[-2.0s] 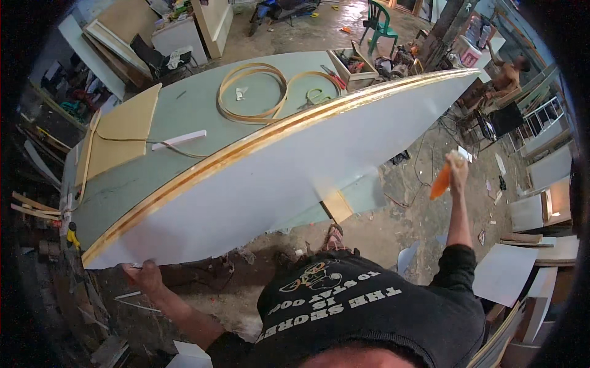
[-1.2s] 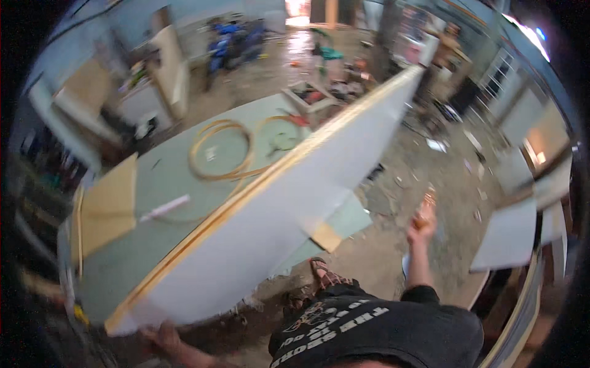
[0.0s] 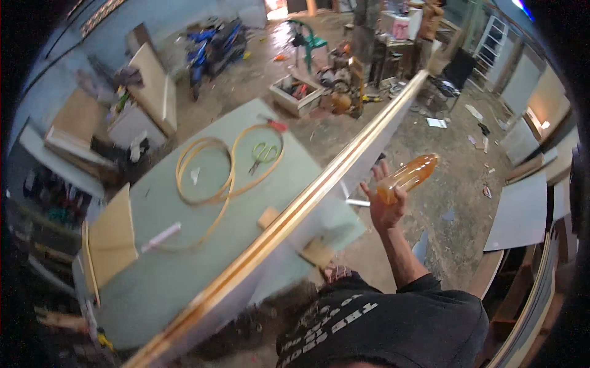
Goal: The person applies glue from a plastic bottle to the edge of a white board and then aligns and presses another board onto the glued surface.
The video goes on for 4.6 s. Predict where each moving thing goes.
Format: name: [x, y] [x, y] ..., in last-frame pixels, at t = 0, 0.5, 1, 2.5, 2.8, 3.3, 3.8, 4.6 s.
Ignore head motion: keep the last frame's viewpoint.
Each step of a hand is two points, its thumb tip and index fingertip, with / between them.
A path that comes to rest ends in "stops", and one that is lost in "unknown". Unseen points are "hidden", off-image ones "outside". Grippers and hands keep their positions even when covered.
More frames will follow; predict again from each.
large white and cream laminated board: [300, 225] [237, 284] [254, 300] [278, 272] [290, 268] [294, 269] [292, 277] [268, 274]
plastic bottle of amber glue: [407, 178] [384, 224] [419, 223] hidden hidden hidden hidden hidden
left hand: [153, 325]/[134, 323] [169, 348]/[142, 327] [174, 362]/[156, 339] [207, 336]/[209, 333] [224, 342]/[228, 340] [235, 342]/[236, 338] [222, 344]/[222, 339] [198, 343]/[198, 340]
right hand: [398, 187]/[393, 163] [375, 229]/[366, 204] [402, 223]/[391, 198] [348, 292]/[336, 286] [349, 294]/[338, 291] [349, 291]/[339, 291] [349, 297]/[340, 296] [315, 311]/[308, 310]

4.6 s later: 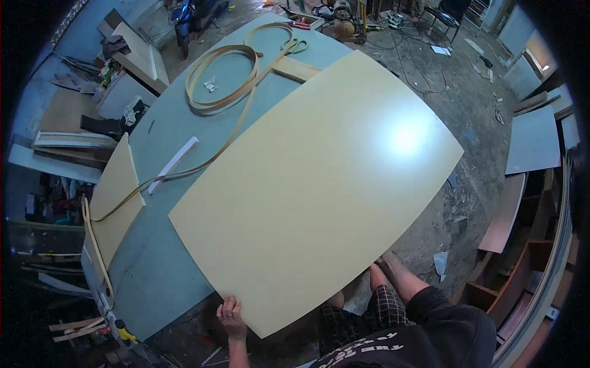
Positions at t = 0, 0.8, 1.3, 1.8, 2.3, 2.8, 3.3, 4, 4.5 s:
large white and cream laminated board: [313, 189] [326, 174] [332, 161] [342, 149] [355, 146] [344, 138] [353, 134] [352, 127] [353, 118]
plastic bottle of amber glue: hidden hidden hidden hidden [438, 161] [483, 107] [395, 21] [321, 15] [259, 34]
left hand: [239, 308]/[238, 303] [244, 301]/[243, 296] [246, 291]/[242, 282] [306, 312]/[305, 306] [349, 231]/[351, 222] [358, 244]/[353, 232] [400, 209]/[391, 207] [412, 180]/[404, 184] [430, 186]/[421, 192]
right hand: [373, 229]/[363, 231] [384, 203]/[375, 201] [390, 191]/[378, 191] [386, 187]/[370, 187] [417, 164]/[412, 160] [469, 118]/[468, 116] [394, 38]/[387, 38] [318, 30]/[311, 27] [265, 45]/[257, 39]

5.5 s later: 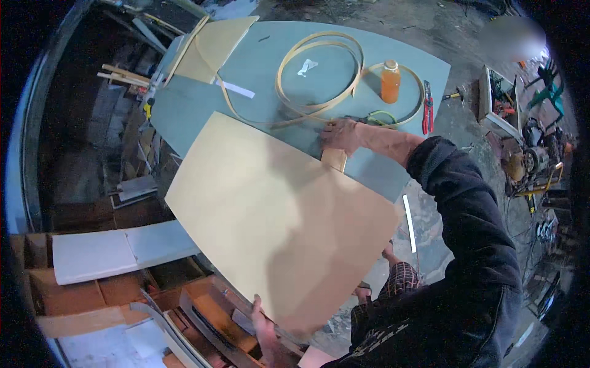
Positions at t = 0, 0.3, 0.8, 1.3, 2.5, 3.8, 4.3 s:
large white and cream laminated board: [281, 221] [270, 223] [274, 215] [279, 191] [289, 167] stops
short wooden plank: [335, 158] [336, 155] [346, 124] [343, 120] stops
left hand: [256, 298]/[262, 292] [243, 300]/[247, 294] [254, 293]/[258, 288] [286, 271]/[288, 266] [254, 286]/[252, 280] [223, 285]/[227, 290] [171, 217]/[169, 217]
right hand: [349, 154]/[326, 145] [343, 135]/[325, 135] [335, 121]/[318, 119] [432, 160]/[432, 156] [350, 269]/[350, 261] [180, 232]/[176, 223] [177, 195]/[182, 186]

